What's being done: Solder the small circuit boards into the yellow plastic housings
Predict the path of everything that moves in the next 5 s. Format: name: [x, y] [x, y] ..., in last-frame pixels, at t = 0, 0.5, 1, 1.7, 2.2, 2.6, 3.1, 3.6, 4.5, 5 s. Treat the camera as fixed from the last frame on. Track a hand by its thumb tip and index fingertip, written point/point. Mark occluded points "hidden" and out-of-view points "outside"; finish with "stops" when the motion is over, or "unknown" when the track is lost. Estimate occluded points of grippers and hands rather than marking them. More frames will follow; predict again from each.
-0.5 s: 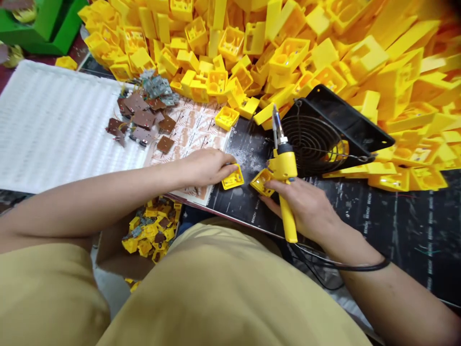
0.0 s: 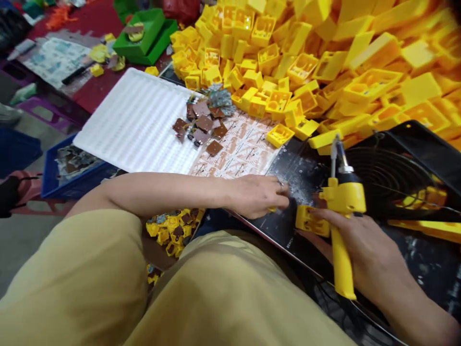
yellow soldering gun: [344, 202] [311, 192] [294, 189] [311, 173] [342, 179] [319, 183] [350, 206] [344, 246] [333, 242] [350, 242]
yellow plastic housing: [313, 220] [294, 215] [283, 206] [298, 213] stops
small circuit board: hidden hidden hidden [246, 174] [278, 204] [259, 200] hidden hidden hidden [247, 202]
left hand: [272, 211]/[278, 210] [257, 213]/[271, 193] [207, 144]/[212, 141] [241, 165]/[245, 169] [263, 204]/[276, 182] [272, 187]/[262, 186] [261, 191]/[263, 192] [264, 191]/[262, 191] stops
right hand: [309, 227]/[309, 212] [281, 224]/[288, 205] [269, 211]/[268, 201] [263, 209]/[278, 188] [282, 209]/[313, 197] [266, 214]/[288, 198] [305, 235]/[311, 221] [342, 263]/[369, 240] [348, 266]/[345, 269] [346, 257]/[397, 239]

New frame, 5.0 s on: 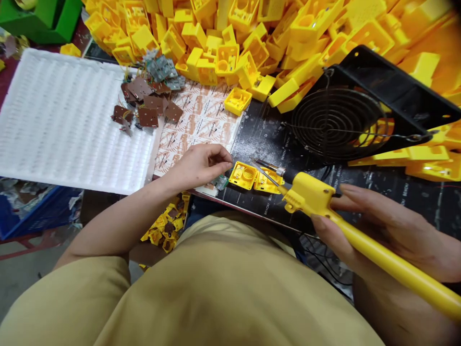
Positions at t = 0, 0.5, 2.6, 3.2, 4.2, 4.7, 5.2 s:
yellow soldering gun: [310, 197] [304, 199] [294, 158] [262, 153] [268, 154] [279, 181] [294, 217]
white plastic tray: [81, 122] [81, 122] [81, 122] [56, 100] [62, 95] stops
yellow plastic housing: [243, 176] [243, 176] [243, 176] [243, 176] [219, 160] hidden hidden
yellow plastic housing: [269, 180] [269, 180] [267, 182] [244, 174] [239, 173] [242, 173] [243, 173]
left hand: [229, 167]/[229, 166] [227, 168]/[228, 171] [75, 200]/[74, 192] [85, 116]/[90, 111] [206, 163]/[209, 163] [223, 167]/[224, 168] [226, 171]/[223, 173]
right hand: [310, 212]/[347, 182] [313, 212]/[328, 187] [270, 196]/[272, 179] [245, 183]/[236, 162] [242, 191]/[243, 172] unknown

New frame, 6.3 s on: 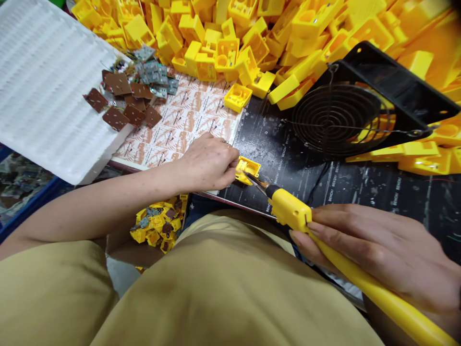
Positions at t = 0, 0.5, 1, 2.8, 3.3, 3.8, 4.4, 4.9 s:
yellow soldering gun: [291, 210] [315, 201] hidden hidden hidden [383, 165] [311, 138] [291, 142]
yellow plastic housing: [247, 170] [246, 171] [246, 170] [196, 181] hidden hidden hidden hidden
yellow plastic housing: [237, 97] [237, 97] [237, 97] [237, 97] [232, 129] [228, 163] [237, 172] [232, 169]
yellow plastic housing: [261, 85] [261, 85] [261, 85] [261, 85] [266, 83] [261, 153] [278, 169] [259, 190]
left hand: [231, 168]/[226, 170] [229, 167]/[227, 170] [234, 160]/[231, 161] [204, 200]/[215, 188] [265, 92]/[269, 65] [222, 179]/[242, 159] [253, 194]/[234, 159] [198, 189]/[196, 164]
right hand: [296, 234]/[307, 234] [311, 223]/[325, 206] unknown

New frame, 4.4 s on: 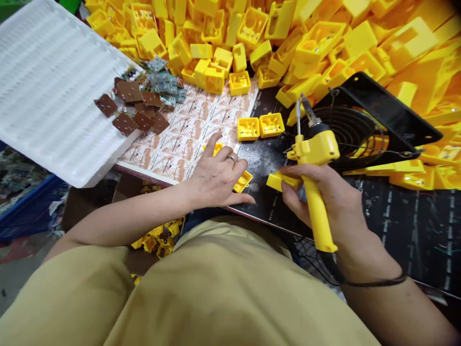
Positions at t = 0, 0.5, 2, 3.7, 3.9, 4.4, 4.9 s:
yellow soldering gun: [314, 154] [295, 156] [309, 166] [288, 157] [281, 161] [293, 183] hidden
yellow plastic housing: [241, 181] [255, 186] stops
yellow plastic housing: [282, 181] [263, 199] [279, 190] hidden hidden [280, 194] [280, 194]
yellow plastic housing: [214, 151] [238, 180] stops
yellow plastic housing: hidden [203, 184] [184, 164] hidden hidden [216, 173] [216, 173]
small circuit board: hidden hidden hidden [213, 183] [227, 190] hidden hidden
left hand: [257, 203]/[239, 168] [204, 196]/[202, 172] [186, 175]/[194, 155] [227, 166]/[234, 169] [234, 176]/[240, 171] [203, 164]/[205, 162] [204, 166]/[207, 166]
right hand: [283, 186]/[287, 171] [260, 195]/[270, 177] [272, 203]/[280, 180] [245, 189]/[239, 181] [243, 194]/[247, 187] [275, 218]/[282, 174] unknown

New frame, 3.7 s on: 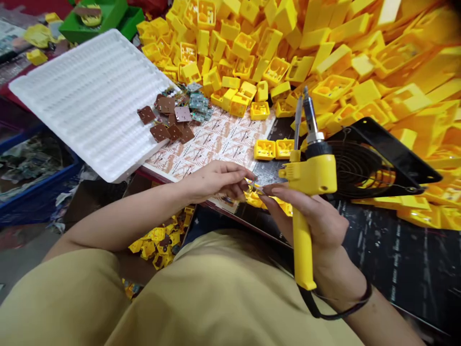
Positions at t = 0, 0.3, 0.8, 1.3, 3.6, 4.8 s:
yellow soldering gun: [310, 177] [305, 179] [316, 199] hidden hidden hidden
small circuit board: [234, 192] [252, 200] hidden hidden hidden hidden
left hand: [251, 178]/[254, 182] [262, 187]/[262, 184] [226, 174]/[226, 173] [223, 176]/[225, 176] [222, 180]/[221, 183] [225, 183]/[221, 185]
right hand: [264, 201]/[264, 192] [264, 205]/[272, 198] [296, 229]/[306, 190] unknown

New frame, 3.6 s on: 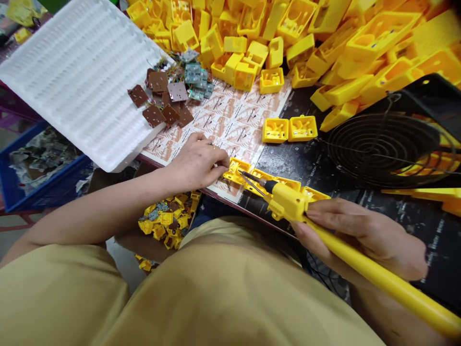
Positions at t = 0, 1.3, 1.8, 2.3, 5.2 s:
left hand: [222, 168]/[223, 171] [226, 171]/[223, 172] [174, 93]/[173, 92] [216, 40]/[210, 56] [249, 178]/[243, 179]

